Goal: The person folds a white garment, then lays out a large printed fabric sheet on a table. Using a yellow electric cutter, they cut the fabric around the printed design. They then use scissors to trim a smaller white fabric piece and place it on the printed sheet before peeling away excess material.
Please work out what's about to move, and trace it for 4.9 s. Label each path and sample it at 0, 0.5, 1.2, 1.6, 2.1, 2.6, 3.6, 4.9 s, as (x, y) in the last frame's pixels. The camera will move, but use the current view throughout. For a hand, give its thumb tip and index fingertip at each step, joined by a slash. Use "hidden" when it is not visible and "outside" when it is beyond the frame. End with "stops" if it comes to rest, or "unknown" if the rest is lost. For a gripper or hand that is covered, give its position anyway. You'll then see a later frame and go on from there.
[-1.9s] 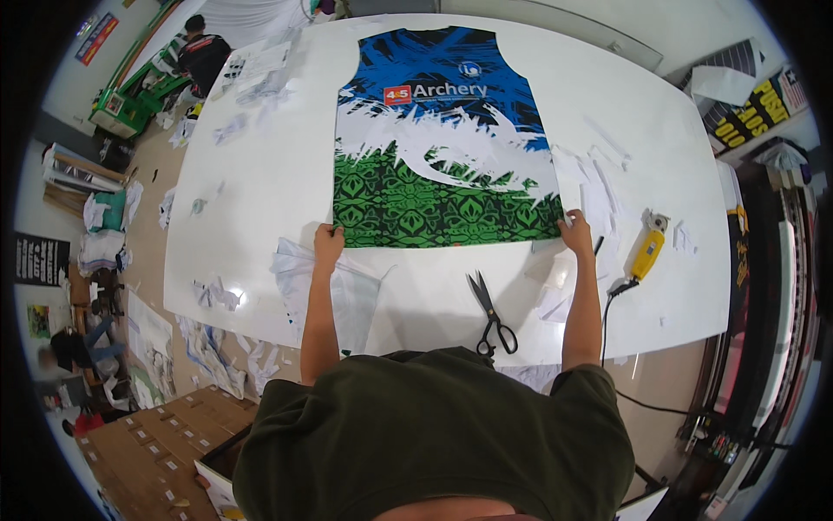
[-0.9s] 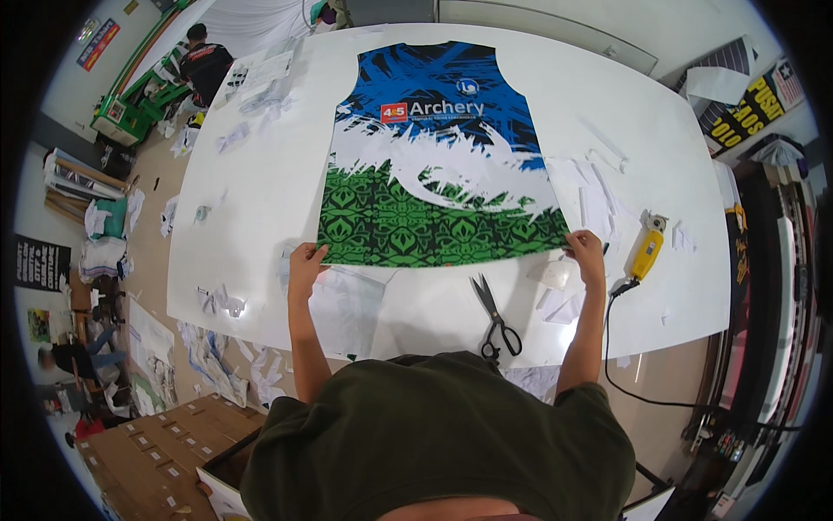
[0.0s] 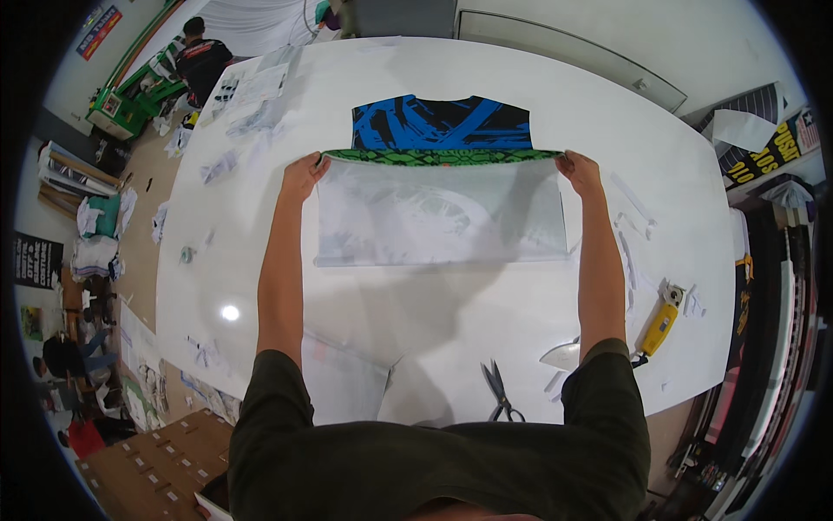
blue, white and green printed jersey panel with pale reverse: (442, 189) (439, 164) (442, 160) (444, 226) (447, 270) (450, 277) (352, 129) (365, 172)
small pale fabric sleeve piece with red mark: (345, 378) (345, 378) (345, 378) (345, 378) (345, 378) (345, 378) (345, 378) (323, 380)
left hand: (315, 154)/(318, 152) (323, 90)/(321, 89) (309, 218)/(311, 209) (270, 131)/(272, 126) (410, 207)/(405, 202) (440, 250)/(439, 235) (295, 213)/(294, 200) (366, 415)/(350, 410)
right hand: (569, 150)/(564, 151) (551, 104)/(551, 100) (571, 222)/(570, 215) (640, 170)/(632, 171) (512, 220)/(513, 219) (474, 224)/(467, 213) (464, 138)/(461, 123) (377, 357)/(380, 350)

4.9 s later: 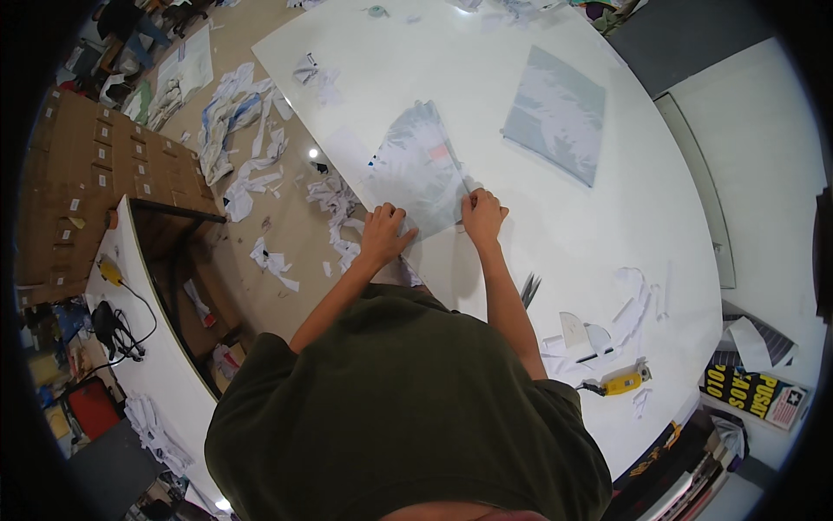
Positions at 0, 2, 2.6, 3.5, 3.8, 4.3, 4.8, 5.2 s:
small pale fabric sleeve piece with red mark: (419, 172) (571, 123) (557, 132) stops
left hand: (414, 232)/(403, 217) (536, 133)/(544, 132) (506, 142)/(505, 133) (392, 194)/(367, 193) (461, 235)/(441, 219) (461, 236)/(443, 219) (457, 230)/(441, 215) (451, 223)/(437, 209)
right hand: (465, 201)/(472, 199) (593, 164)/(594, 165) (563, 177)/(564, 176) (425, 194)/(431, 181) (445, 212)/(447, 211) (449, 218)/(454, 214) stops

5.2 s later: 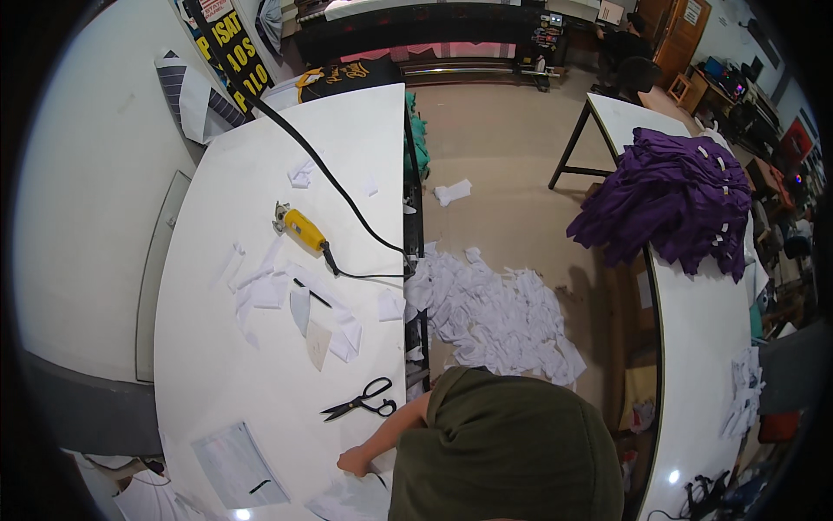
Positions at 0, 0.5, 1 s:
left hand: (365, 469)/(369, 481) (355, 494)/(354, 502) (472, 352)/(466, 346)
right hand: (362, 471)/(356, 468) (353, 474)/(353, 467) (469, 279)/(461, 286)

